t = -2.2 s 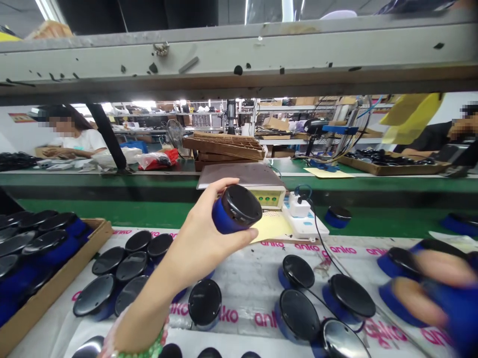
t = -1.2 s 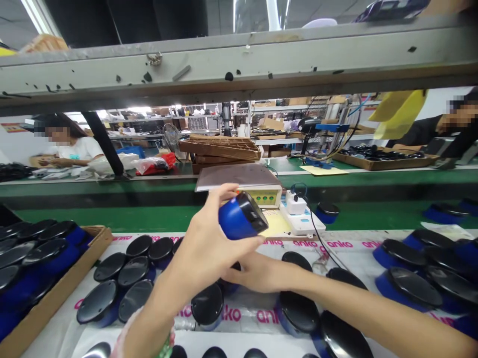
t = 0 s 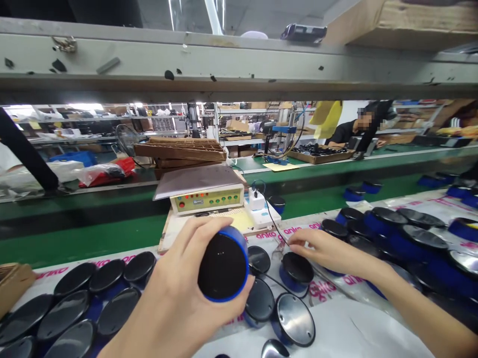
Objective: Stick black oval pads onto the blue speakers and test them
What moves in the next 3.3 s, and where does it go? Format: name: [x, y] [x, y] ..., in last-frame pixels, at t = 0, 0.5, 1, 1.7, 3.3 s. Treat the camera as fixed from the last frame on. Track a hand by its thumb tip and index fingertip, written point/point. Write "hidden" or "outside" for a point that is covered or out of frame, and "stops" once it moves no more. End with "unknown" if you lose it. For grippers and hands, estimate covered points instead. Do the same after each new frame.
blue speaker with black top: [223, 265] [226, 260] [224, 262] [228, 262] [178, 227]
blue speaker with black top: [277, 205] [293, 207] [303, 208] [333, 231] hidden
left hand: [238, 265]/[233, 220] [243, 264]/[228, 221] [241, 266]/[225, 224] [242, 266]/[233, 229] [197, 240]/[177, 194]
right hand: [288, 244]/[290, 250] [274, 225]/[276, 228] [299, 212]/[298, 200] [349, 269]/[332, 257] unknown

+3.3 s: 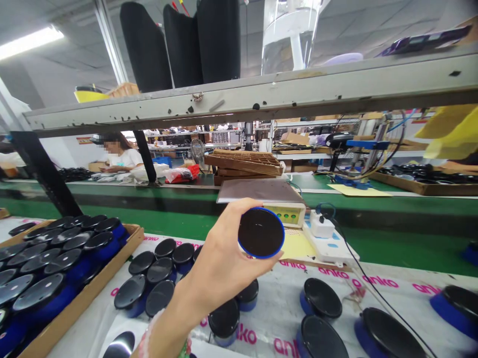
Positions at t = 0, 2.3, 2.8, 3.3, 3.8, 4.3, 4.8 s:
blue speaker with black top: [261, 233] [287, 243] [296, 248] [296, 246] [268, 188] stops
left hand: [275, 249]/[263, 205] [313, 279]/[282, 218] [318, 277]/[295, 225] [316, 277]/[292, 224] [265, 296]/[261, 283] [272, 302]/[265, 279] outside/[336, 324]

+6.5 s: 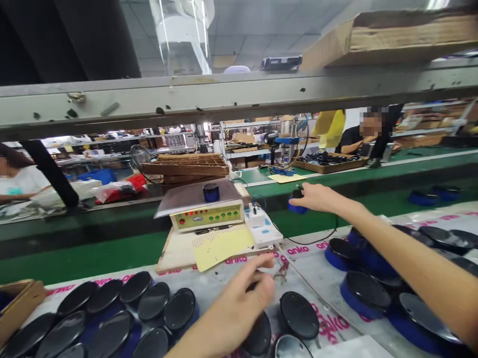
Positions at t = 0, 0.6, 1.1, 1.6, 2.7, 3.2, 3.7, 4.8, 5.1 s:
blue speaker with black top: [299, 201] [217, 269] [226, 279] [215, 274] [215, 265] [232, 241] [277, 263] hidden hidden
blue speaker with black top: [299, 316] [299, 316] [299, 316] [299, 316] [299, 316] [299, 316] [299, 316] [281, 294] [271, 292]
black charging cable: [310, 242] [257, 273] [255, 246] [257, 245] [255, 237] [263, 235] [297, 274] [314, 307] [301, 309]
left hand: [271, 277]/[276, 257] [205, 263]/[224, 254] [210, 253]/[225, 244] [222, 278]/[212, 242] [202, 284]/[219, 288] [233, 255]/[229, 214] [288, 281]/[278, 252] [302, 335]/[283, 256] [275, 323]/[271, 258]
right hand: [286, 203]/[296, 201] [250, 252]/[257, 275] [242, 263]/[247, 275] [241, 267]/[242, 277] [231, 278]/[227, 287] [260, 254]/[266, 263] [311, 291]/[325, 300] [281, 280]/[276, 269] [263, 268]/[272, 272]

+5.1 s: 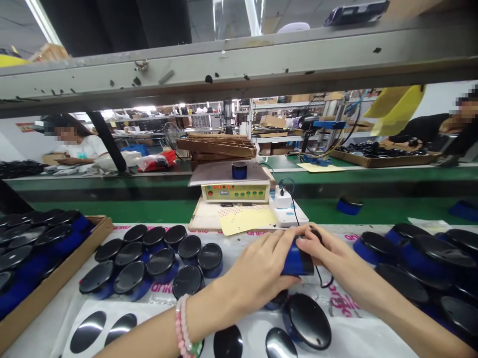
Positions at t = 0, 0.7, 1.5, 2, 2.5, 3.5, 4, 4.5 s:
blue speaker with black top: hidden [297, 241] [297, 241] [296, 240] [300, 249] stops
blue speaker with black top: [299, 256] [207, 230] [209, 235] stops
blue speaker with black top: [276, 298] [276, 298] [289, 295] [280, 284] stops
blue speaker with black top: [307, 321] [307, 321] [317, 290] stops
blue speaker with black top: [349, 205] [349, 205] [349, 205] [349, 205] [349, 205] [349, 205] [320, 201] [419, 262]
black charging cable: [324, 278] [305, 240] [317, 251] [341, 279] [300, 227] [305, 232] [325, 248] [339, 259]
left hand: [298, 282]/[303, 229] [215, 236]/[210, 223] [293, 322]/[302, 275] [290, 254]/[289, 234] [300, 268]/[290, 239] [291, 261]/[285, 238] [273, 239]/[274, 226] [253, 253]/[277, 238]
right hand: [295, 234]/[301, 241] [313, 282]/[319, 270] [316, 302]/[316, 295] [295, 245]/[305, 240] [298, 260]/[298, 254] [308, 245]/[308, 228] [311, 197]/[316, 195] [404, 269]/[434, 277]

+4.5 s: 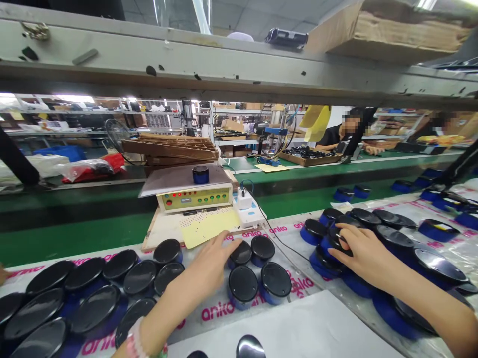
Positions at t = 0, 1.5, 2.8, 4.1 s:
blue speaker with black top: [243, 286] [243, 286] [243, 286] [239, 276]
blue speaker with black top: [276, 283] hidden [228, 256] [190, 260]
blue speaker with black top: [340, 240] [348, 252] hidden hidden
black charging cable: [291, 249] hidden [255, 223] [265, 235]
left hand: [217, 264]/[241, 241] [252, 345]/[252, 286] [242, 272]/[234, 237] [244, 318]/[234, 256]

